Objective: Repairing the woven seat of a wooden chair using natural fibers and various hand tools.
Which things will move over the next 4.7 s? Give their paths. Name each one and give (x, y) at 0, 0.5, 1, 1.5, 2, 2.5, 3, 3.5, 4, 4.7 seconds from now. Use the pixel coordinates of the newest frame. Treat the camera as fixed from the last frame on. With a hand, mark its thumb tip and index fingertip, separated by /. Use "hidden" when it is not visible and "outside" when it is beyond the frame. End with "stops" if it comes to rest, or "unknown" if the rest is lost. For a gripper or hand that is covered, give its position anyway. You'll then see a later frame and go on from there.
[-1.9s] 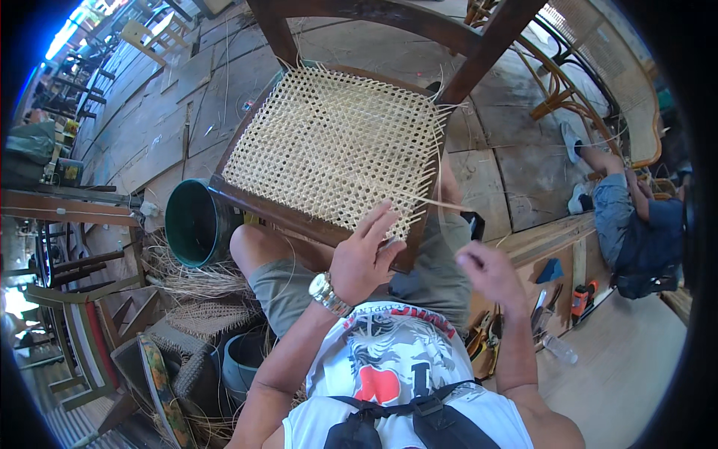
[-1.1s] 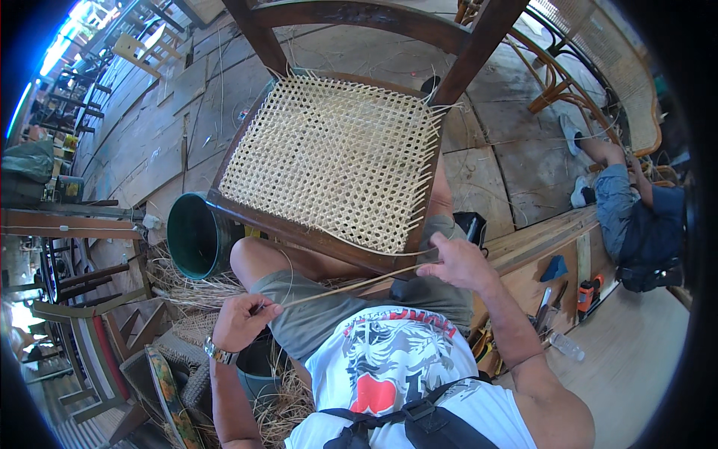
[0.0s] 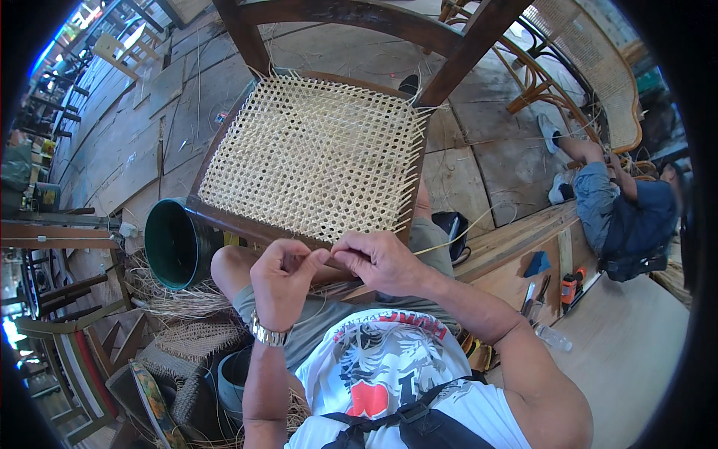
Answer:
long cane strand: (330, 256) (330, 225) (329, 226) (362, 240) (372, 220) (439, 236) (435, 248) (426, 243) (419, 260) (414, 258)
flat metal tweezers: hidden (254, 238) (249, 241) (314, 243) (293, 214) (411, 245) (411, 255) (404, 251) (391, 239) (391, 238)
left hand: (320, 255)/(312, 256) (279, 221)/(283, 220) (271, 220)/(273, 219) (341, 231)/(343, 228) (291, 171)/(301, 165) (435, 261)/(435, 259) (436, 266)/(436, 265) (428, 259)/(429, 258) (415, 244)/(414, 247) (416, 248)/(415, 249)
right hand: (339, 265)/(333, 253) (377, 230)/(374, 232) (377, 233)/(376, 235) (379, 244)/(380, 239) (510, 312)/(520, 306) (470, 346)/(486, 340) (473, 354)/(480, 346) (482, 354)/(493, 352) (468, 347)/(490, 348) (470, 346)/(474, 350)

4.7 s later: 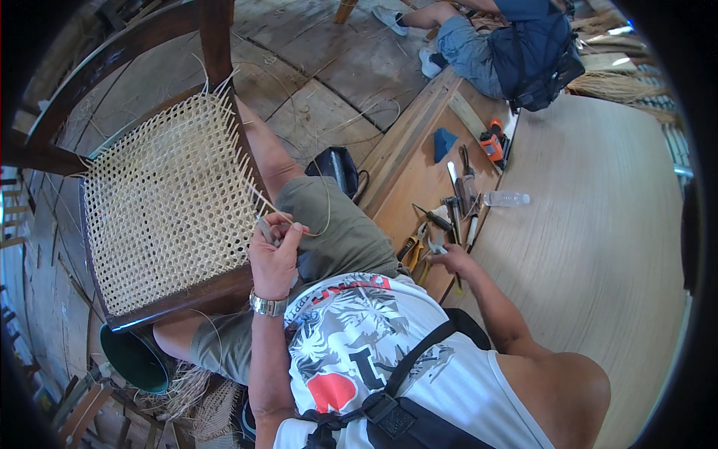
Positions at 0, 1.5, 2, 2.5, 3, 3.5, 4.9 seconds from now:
long cane strand: (301, 232) (333, 220) (307, 222) (223, 234) (268, 170) (238, 191) (228, 228)
flat metal tweezers: (266, 230) (317, 237) (267, 235) (130, 377) (200, 281) (167, 317) (194, 293)
white wax lump: (441, 212) (441, 212) (441, 212) (441, 212) (441, 212) (436, 218) (189, 273)
yellow-handled cutters: (435, 249) (403, 198) (430, 264) stops
left hand: (295, 222)/(296, 223) (336, 234)/(340, 242) (282, 218)/(294, 224) (127, 363)/(129, 356) (185, 249)/(187, 238) (161, 288)/(164, 287) (207, 270)/(208, 269)
right hand: (429, 258)/(436, 258) (399, 184)/(391, 201) (411, 233)/(414, 211) (336, 126)/(336, 126) (441, 112)/(444, 108) (441, 225)/(438, 211) (202, 262)/(204, 261)

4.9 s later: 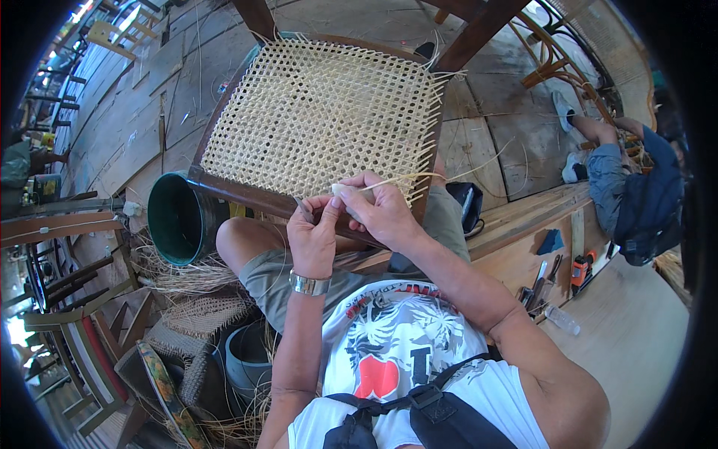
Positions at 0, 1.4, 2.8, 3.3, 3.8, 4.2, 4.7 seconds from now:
long cane strand: (381, 183) (328, 196) (265, 220) (315, 226) (365, 221) (329, 213) (293, 228)
flat metal tweezers: (305, 210) (211, 190) hidden hidden (191, 192) (138, 287) (180, 197)
white wax lump: (340, 191) (437, 209) (588, 182) (362, 243) (427, 150) (547, 155) (362, 240)
left hand: (335, 201)/(334, 201) (203, 200)/(209, 198) (85, 293)/(83, 295) (294, 240)/(296, 241) (347, 257)/(330, 269) (125, 288)/(126, 294) (256, 228)/(270, 219)
right hand: (342, 192)/(339, 192) (432, 186)/(423, 203) (585, 179)/(578, 177) (369, 209)/(328, 216) (443, 134)/(429, 136) (553, 148)/(549, 143) (361, 238)/(336, 205)

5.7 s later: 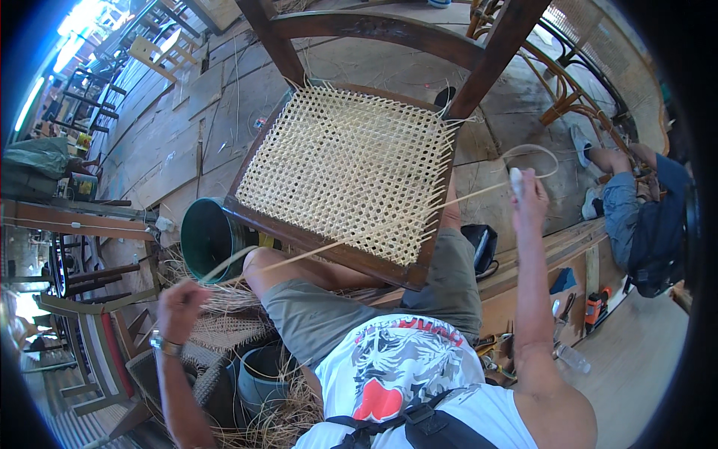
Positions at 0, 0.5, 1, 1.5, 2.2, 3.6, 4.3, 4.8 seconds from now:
long cane strand: (359, 236) (362, 275) (322, 288) (309, 278) (326, 219) (389, 228) (401, 233) hidden
flat metal tweezers: hidden hidden hidden (235, 250) (212, 278) (342, 244) (355, 236) (331, 233)
white wax lump: (516, 181) (590, 201) (531, 317) (531, 317) (531, 317) hidden hidden hidden
left hand: (205, 295)/(200, 297) (149, 241)/(152, 234) (172, 266)/(174, 268) (241, 221)/(245, 207) (180, 241)/(185, 238) (351, 221)/(350, 222) (377, 218)/(384, 215) (364, 217)/(358, 216)
right hand: (532, 170)/(518, 173) (598, 197)/(597, 206) (531, 298)/(535, 291) (388, 258)/(371, 264) (492, 197)/(492, 204) (427, 215)/(426, 192) (420, 246)/(420, 250) (430, 250)/(432, 241)

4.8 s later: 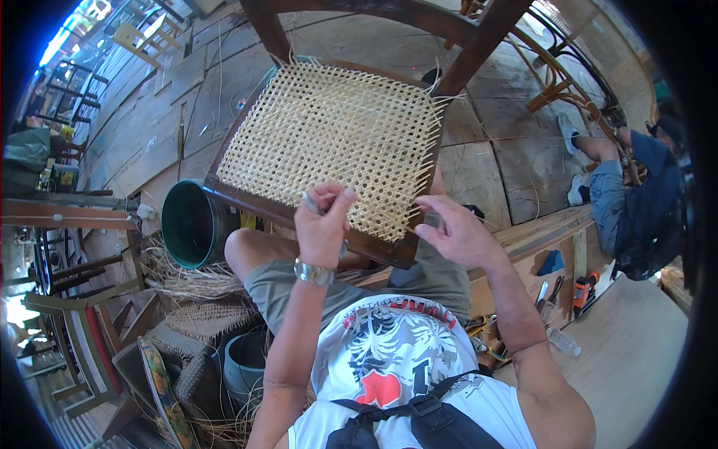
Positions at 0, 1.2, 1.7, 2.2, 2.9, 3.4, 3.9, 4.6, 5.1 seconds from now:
wooden chair with woven cane seat: (332, 144) (323, 160) (351, 176) (332, 159) stops
long cane strand: hidden (470, 125) (470, 125) (354, 88) (356, 90) (379, 82) (323, 95) (345, 96) (335, 98)
flat metal tweezers: (316, 209) (305, 270) (249, 268) (321, 102) (339, 102) (317, 88) (289, 70) (329, 106) (330, 116)
left hand: (351, 192)/(345, 191) (268, 232)/(297, 233) (219, 238)/(231, 229) (317, 102)/(317, 111) (337, 99)/(326, 104) (278, 93)/(261, 106) (291, 72)/(278, 84) (320, 102)/(311, 108) (326, 102)/(317, 112)
right hand: (421, 226)/(423, 218) (478, 84)/(467, 76) (541, 103)/(536, 102) (362, 74)/(365, 76) (364, 81)/(368, 82) (512, 87)/(504, 78) (329, 78)/(327, 83) (360, 81)/(358, 82) (347, 90)/(343, 88)

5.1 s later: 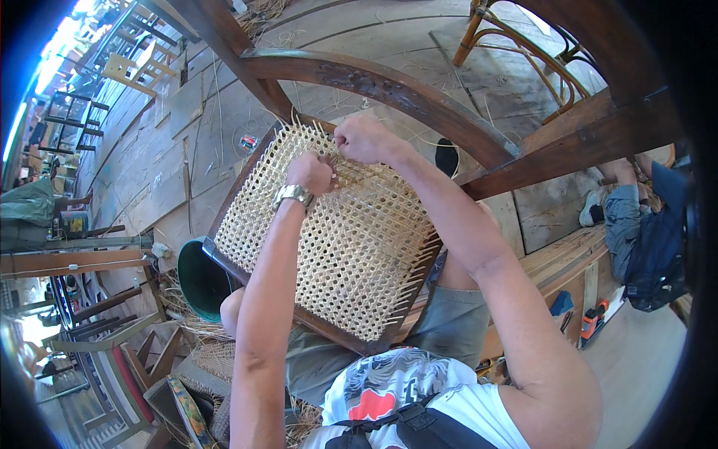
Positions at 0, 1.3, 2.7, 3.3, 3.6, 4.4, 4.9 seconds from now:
long cane strand: (337, 149) (333, 132) (332, 143) (333, 155) (311, 141) (299, 156) (328, 151)
flat metal tweezers: (332, 175) (304, 166) hidden (317, 167) (247, 161) (253, 169) (312, 169)
left hand: (326, 161)/(318, 170) (300, 154)/(298, 169) (308, 172)/(306, 173) (315, 166)/(293, 177) (244, 164)/(224, 177) (253, 174)/(255, 181) (295, 173)/(294, 173)
right hand: (347, 149)/(343, 145) (328, 126)/(333, 127) (345, 140)/(342, 138) (345, 153)/(340, 152) (316, 146)/(314, 143) (301, 155)/(305, 155) (333, 144)/(336, 141)

